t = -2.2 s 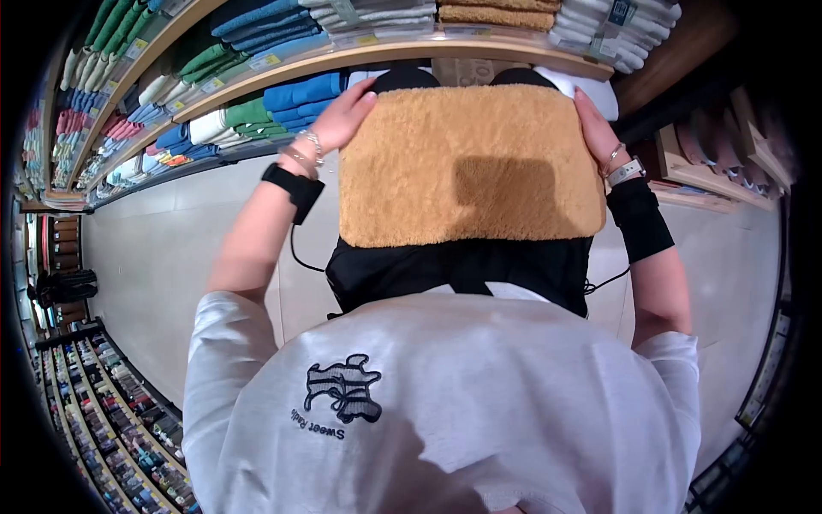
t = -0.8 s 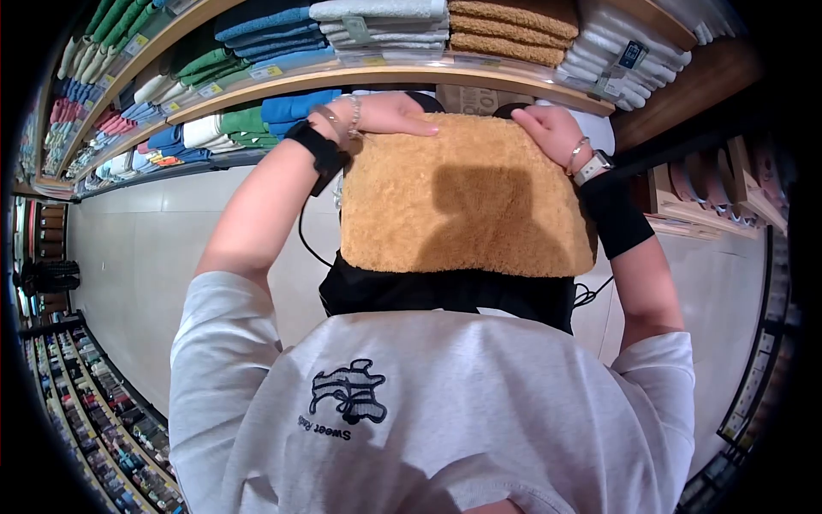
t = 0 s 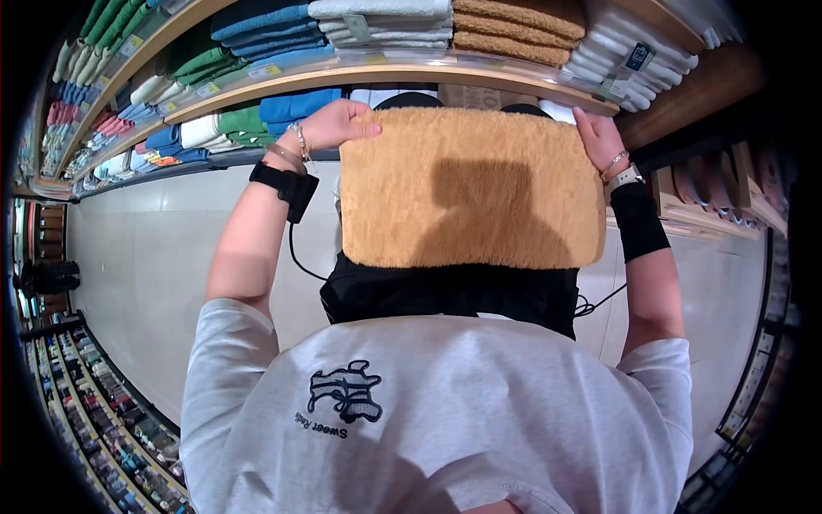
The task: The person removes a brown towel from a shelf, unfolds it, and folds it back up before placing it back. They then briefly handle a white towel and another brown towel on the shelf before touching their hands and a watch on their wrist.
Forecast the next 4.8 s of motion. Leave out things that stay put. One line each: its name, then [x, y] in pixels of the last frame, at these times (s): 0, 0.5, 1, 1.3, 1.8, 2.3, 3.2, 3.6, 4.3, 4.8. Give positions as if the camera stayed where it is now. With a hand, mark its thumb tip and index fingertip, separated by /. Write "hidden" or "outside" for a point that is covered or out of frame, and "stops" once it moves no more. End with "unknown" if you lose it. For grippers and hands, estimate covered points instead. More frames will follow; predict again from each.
fluffy brown towel: [471, 188] [471, 183] [464, 187] [464, 186] [470, 191] [474, 186] [553, 176] [567, 182] [567, 182] [555, 186]
left hand: [381, 131]/[371, 137] [464, 188]/[471, 137] [400, 163]/[375, 121] [397, 163]/[369, 123] [346, 176]/[363, 188] [367, 173]/[382, 171] [569, 151]/[571, 152] [612, 177]/[603, 171] [560, 143]/[548, 127] [534, 162]/[543, 171]
right hand: [575, 110]/[581, 129] [488, 179]/[496, 134] [548, 155]/[564, 125] [577, 146]/[556, 139] [637, 153]/[620, 117] [476, 136]/[488, 111] [520, 164]/[492, 143] [628, 161]/[592, 136] [606, 187]/[595, 175] [606, 170]/[582, 170]

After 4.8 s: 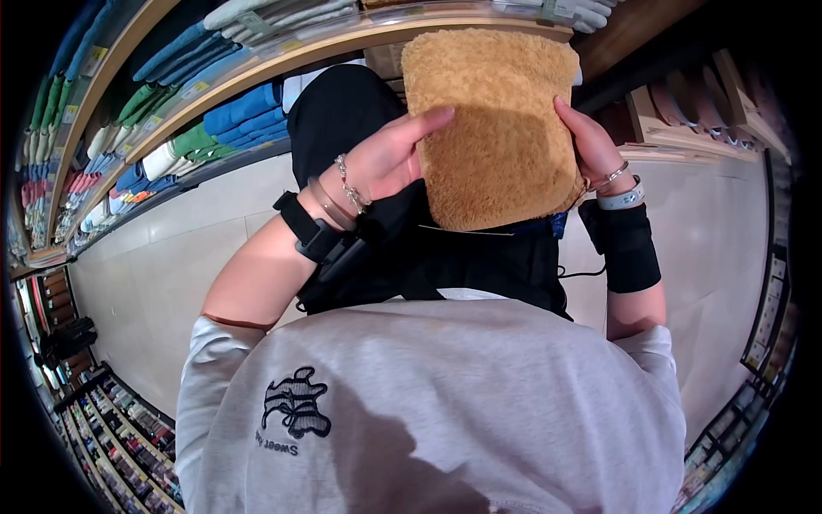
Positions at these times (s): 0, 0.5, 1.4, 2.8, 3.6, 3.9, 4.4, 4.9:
fluffy brown towel: [493, 128] [485, 125] [488, 126] [494, 134] [506, 121] [504, 116] [500, 109] [504, 119]
left hand: [447, 106]/[472, 114] [454, 104]/[456, 98] [443, 131]/[426, 115] [426, 168]/[403, 111] [489, 223]/[525, 164] [489, 209]/[530, 151] [443, 177]/[474, 122] [436, 162]/[429, 100]
right hand: [557, 98]/[530, 103] [576, 103]/[576, 108] [560, 152]/[566, 168] [567, 168]/[561, 188] [555, 172]/[560, 157] [557, 112]/[539, 106] [554, 82]/[530, 82] [566, 114]/[545, 115]

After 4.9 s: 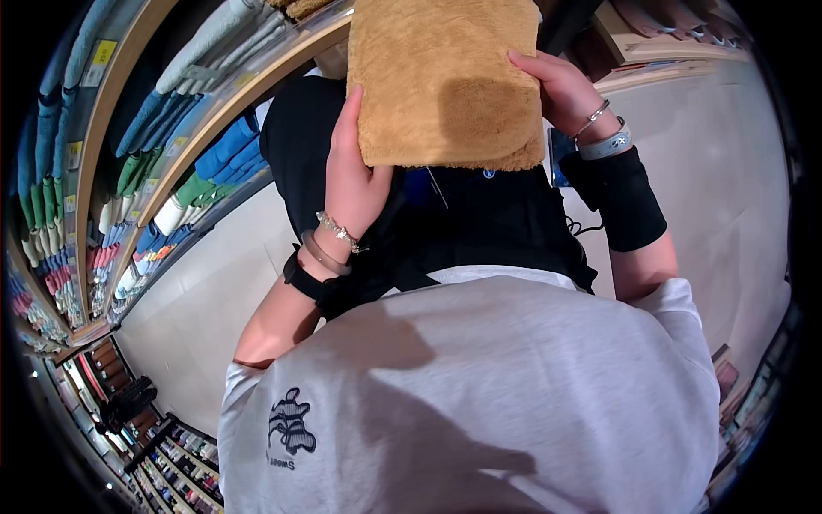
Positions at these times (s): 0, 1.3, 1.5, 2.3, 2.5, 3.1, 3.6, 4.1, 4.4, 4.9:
fluffy brown towel: [446, 80] [422, 81] [429, 89] [402, 118] [405, 134] [410, 214] [422, 205] [388, 198] [385, 194] [380, 168]
left hand: [391, 146]/[358, 88] [383, 85]/[319, 26] [453, 92]/[423, 26] [165, 184]/[131, 125] [180, 217]/[221, 187] [418, 243]/[456, 192] [424, 231]/[453, 190] [397, 307]/[281, 177] [400, 259]/[322, 105] [380, 232]/[323, 136]
right hand: [512, 52]/[495, 61] [493, 41]/[481, 36] [492, 52]/[482, 47] [580, 135]/[578, 69] [567, 147]/[565, 77] [457, 268]/[416, 248] [461, 259]/[421, 243] [510, 156]/[448, 107] [507, 198]/[428, 145] [585, 190]/[550, 47]

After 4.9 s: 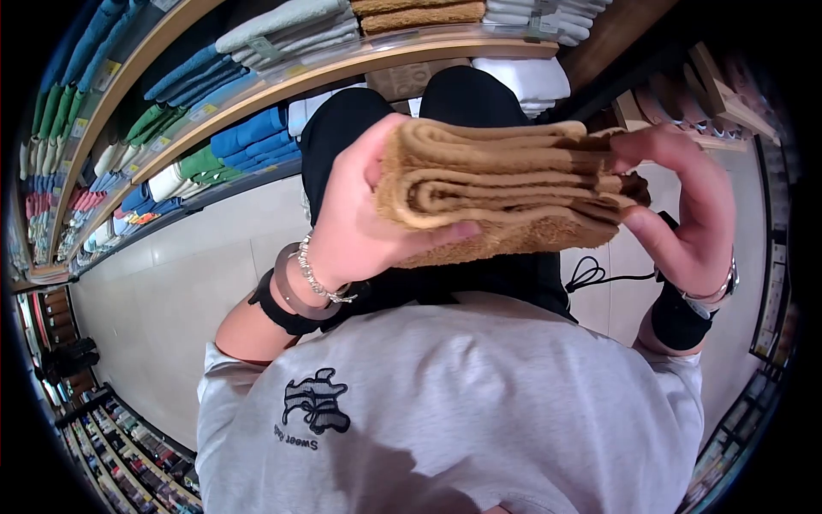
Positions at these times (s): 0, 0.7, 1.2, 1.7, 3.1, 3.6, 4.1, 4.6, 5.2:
fluffy brown towel: [503, 189] [478, 182] [490, 179] [499, 178] [475, 196] [466, 190] [479, 188] [478, 178] [491, 177]
left hand: [476, 237]/[452, 151] [429, 114]/[436, 120] [520, 130]/[497, 118] [526, 132]/[499, 120] [525, 136]/[516, 124] [513, 135]/[500, 111] [528, 131]/[516, 90] [447, 130]/[447, 105] [498, 200]/[502, 147]
right hand: [625, 229]/[626, 150] [529, 152]/[527, 104] [536, 137]/[532, 101] [566, 179]/[553, 165] [516, 155]/[466, 158] [534, 170]/[488, 169] [539, 156]/[527, 132] [539, 151]/[522, 137] [490, 192]/[494, 134]

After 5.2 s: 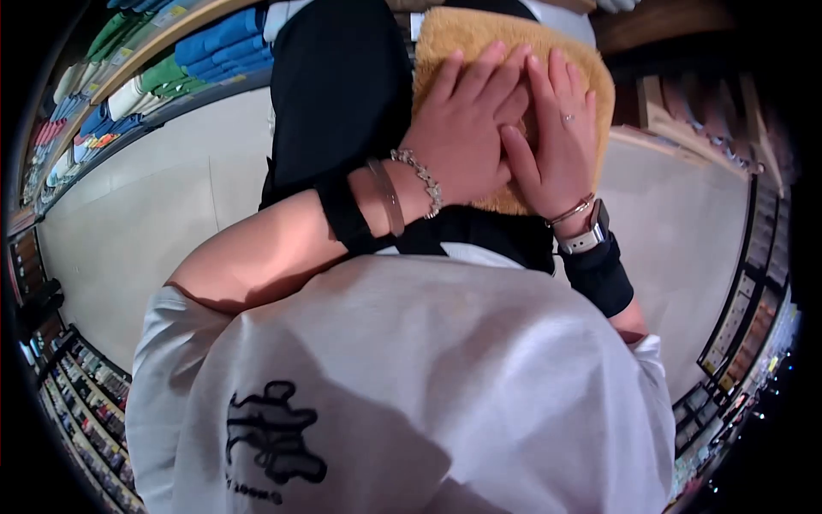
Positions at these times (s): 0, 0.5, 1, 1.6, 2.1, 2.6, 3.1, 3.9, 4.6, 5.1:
fluffy brown towel: [511, 111] [516, 120] [561, 132] [557, 163] [546, 130] outside outside outside outside outside
left hand: [512, 141]/[533, 79] [511, 137]/[504, 54] [537, 177]/[556, 97] [550, 169]/[540, 130] [509, 69]/[525, 69] unknown
right hand: [505, 129]/[530, 60] [542, 116]/[573, 62] [626, 139]/[645, 97] [640, 136]/[597, 114] [623, 102]/[600, 87] unknown

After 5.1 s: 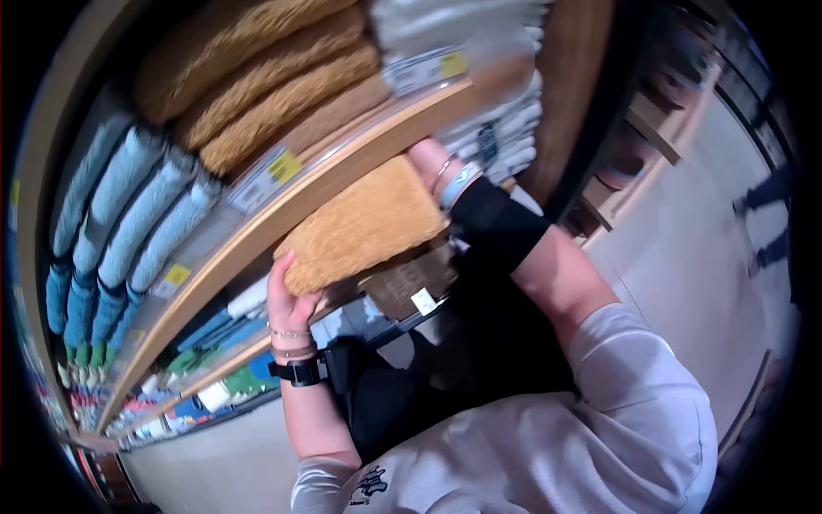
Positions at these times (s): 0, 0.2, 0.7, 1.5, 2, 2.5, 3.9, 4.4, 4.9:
fluffy brown towel: [360, 225] [362, 217] [347, 208] [385, 188] [368, 194] [361, 194] [367, 186] [347, 198] [346, 202]
left hand: [284, 254]/[304, 242] [285, 244]/[304, 232] [279, 226]/[293, 215] [291, 222]/[292, 221] [317, 226]/[320, 211] [351, 230]/[343, 220] [361, 226]/[355, 223] [377, 233]/[359, 219] [365, 234]/[366, 229]
right hand: [391, 120]/[369, 137] [409, 155]/[393, 180] [387, 167]/[387, 147] [417, 189]/[443, 165] [366, 184]/[351, 182] [355, 183]/[342, 178] [344, 183]/[343, 196] [346, 154]/[335, 163] [370, 177]/[358, 177]

